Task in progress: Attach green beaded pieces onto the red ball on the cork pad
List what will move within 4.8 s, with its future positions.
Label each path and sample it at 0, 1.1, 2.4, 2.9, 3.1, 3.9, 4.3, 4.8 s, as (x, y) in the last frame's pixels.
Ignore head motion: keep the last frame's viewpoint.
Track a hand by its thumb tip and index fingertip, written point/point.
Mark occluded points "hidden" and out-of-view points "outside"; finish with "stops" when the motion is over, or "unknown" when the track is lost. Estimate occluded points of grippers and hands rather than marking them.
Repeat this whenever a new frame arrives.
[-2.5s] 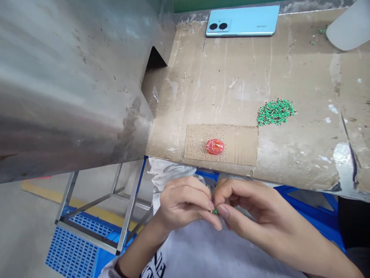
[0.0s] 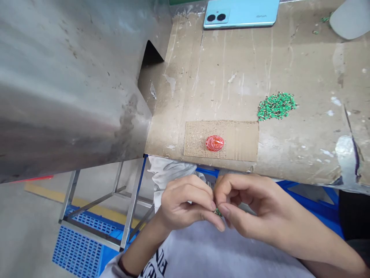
green and gold beaded piece: (217, 212) (217, 213) (221, 196) (216, 197) (220, 194) (220, 205) (217, 204) hidden
green and gold beaded piece: hidden hidden (192, 197) (195, 195) (196, 197) (188, 199) (184, 200) (203, 180)
left hand: (235, 230)/(210, 212) (232, 244)/(213, 215) (218, 198)/(221, 198) (214, 197)/(210, 202) (217, 196)/(214, 197) (230, 217)/(204, 209) (219, 202)/(201, 207) (216, 183)/(214, 179)
right hand: (214, 209)/(221, 219) (214, 214)/(219, 221) (228, 201)/(225, 207) (221, 200)/(219, 203) (222, 199)/(221, 199) (222, 208)/(222, 212) (220, 205)/(222, 212) (307, 147)/(303, 152)

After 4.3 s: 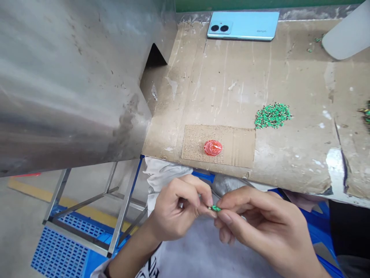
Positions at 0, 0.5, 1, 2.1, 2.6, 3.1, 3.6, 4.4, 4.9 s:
green and gold beaded piece: (182, 204) (201, 184) (196, 200) (209, 185) (204, 186) (199, 179) (197, 176) (194, 171) (196, 175)
tiny green bead pin: hidden hidden hidden (248, 179) (230, 185) (227, 173) (220, 147) (228, 159) (224, 161)
left hand: (217, 207)/(198, 211) (214, 187)/(212, 184) (203, 207)/(200, 200) (229, 184)/(235, 180) (225, 186)/(230, 190) (214, 178)/(219, 177) (193, 172)/(194, 178) (196, 173)/(199, 168) (199, 176)/(202, 172)
right hand: (218, 210)/(220, 217) (304, 156)/(299, 160) (292, 124)/(283, 127) (253, 180)/(259, 182) (234, 190)/(233, 190) (230, 171)/(230, 178) (222, 149)/(222, 156) (228, 160)/(232, 168) (228, 162)/(230, 169)

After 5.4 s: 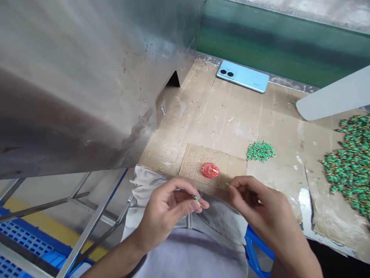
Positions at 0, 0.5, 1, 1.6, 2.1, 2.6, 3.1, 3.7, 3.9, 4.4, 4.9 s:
green and gold beaded piece: (197, 200) (204, 206) (206, 208) (208, 214) (211, 223) (213, 230) (214, 234) (216, 232) (216, 234) (214, 232) (212, 233)
tiny green bead pin: (228, 185) (213, 207) (215, 204) hidden hidden hidden hidden hidden hidden hidden hidden
left hand: (201, 202)/(198, 196) (206, 209)/(206, 200) (209, 212)/(207, 201) (213, 220)/(214, 209) (217, 230)/(215, 220) (221, 231)/(216, 228) (222, 238)/(219, 234) (216, 235)/(222, 237) (217, 239)/(223, 238) (208, 235)/(218, 236) (205, 235)/(215, 237)
right hand: (230, 189)/(231, 195) (213, 207)/(217, 217) (214, 204)/(218, 215) (210, 211)/(213, 224) (211, 216)/(214, 229) (208, 225)/(213, 224) (215, 228)/(216, 239) (215, 237)/(213, 237) (215, 236)/(215, 240) (220, 241)/(212, 242) (220, 238)/(210, 238)

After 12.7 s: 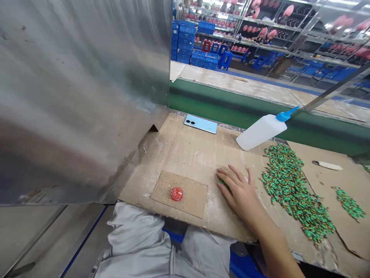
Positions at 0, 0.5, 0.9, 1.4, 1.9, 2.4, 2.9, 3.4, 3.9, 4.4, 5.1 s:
rectangular cork pad: (180, 195) (180, 195) (180, 195) (180, 195) (180, 195) (180, 195) (180, 195) (180, 195) (180, 192) (185, 200) (190, 207)
glossy red ball: (176, 194) (176, 194) (176, 194) (176, 194) (176, 194) (176, 194) (176, 194) (176, 194) (176, 194) (182, 200) (186, 209)
handful of green beaded pieces: hidden hidden hidden (165, 235) (165, 237) (164, 239) (161, 238) (152, 233) (143, 228) (135, 224) (154, 240)
green and gold beaded piece: hidden hidden hidden hidden hidden (177, 230) (174, 229) (167, 219) hidden hidden (180, 239)
tiny green bead pin: hidden hidden (228, 184) (226, 189) (210, 205) (189, 228) (186, 226) (182, 195) (181, 195) (203, 200) (188, 239)
right hand: (219, 183)/(214, 175) (223, 184)/(221, 184) (229, 187)/(229, 187) (229, 191)/(226, 188) (198, 214)/(195, 216) (191, 230)/(187, 228) (188, 225)/(188, 231) (185, 198)/(182, 201) (184, 197)/(181, 200) (205, 203)/(203, 202) (190, 238)/(190, 244)

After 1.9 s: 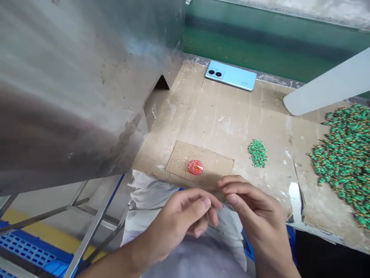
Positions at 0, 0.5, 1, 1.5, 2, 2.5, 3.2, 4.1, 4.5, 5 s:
rectangular cork pad: (200, 166) (200, 166) (200, 166) (200, 166) (198, 166) (203, 173) (210, 182) stops
glossy red ball: (195, 168) (195, 168) (195, 168) (195, 168) (194, 168) (199, 173) (205, 184) stops
handful of green beaded pieces: (183, 214) (182, 214) (178, 213) (168, 207) (158, 201) (149, 195) (171, 223) (163, 215) stops
green and gold beaded piece: hidden (196, 206) (193, 206) (184, 195) hidden hidden (204, 225) (192, 213) stops
tiny green bead pin: (238, 183) (211, 207) (207, 205) (201, 170) (200, 169) (227, 176) (214, 225) (219, 189) (215, 194) (213, 197)
left hand: (213, 196)/(221, 213) (210, 208)/(213, 216) (206, 205)/(210, 214) (187, 191)/(188, 198) (159, 171)/(164, 171) (166, 177)/(169, 177) (209, 225)/(205, 223) (191, 209)/(195, 211) stops
right hand: (224, 194)/(221, 196) (213, 208)/(210, 209) (210, 204)/(211, 212) (205, 174)/(202, 177) (204, 173)/(201, 176) (230, 179)/(227, 179) (216, 223)/(217, 234) (224, 191)/(222, 191) (219, 195)/(218, 197) (217, 197)/(216, 200)

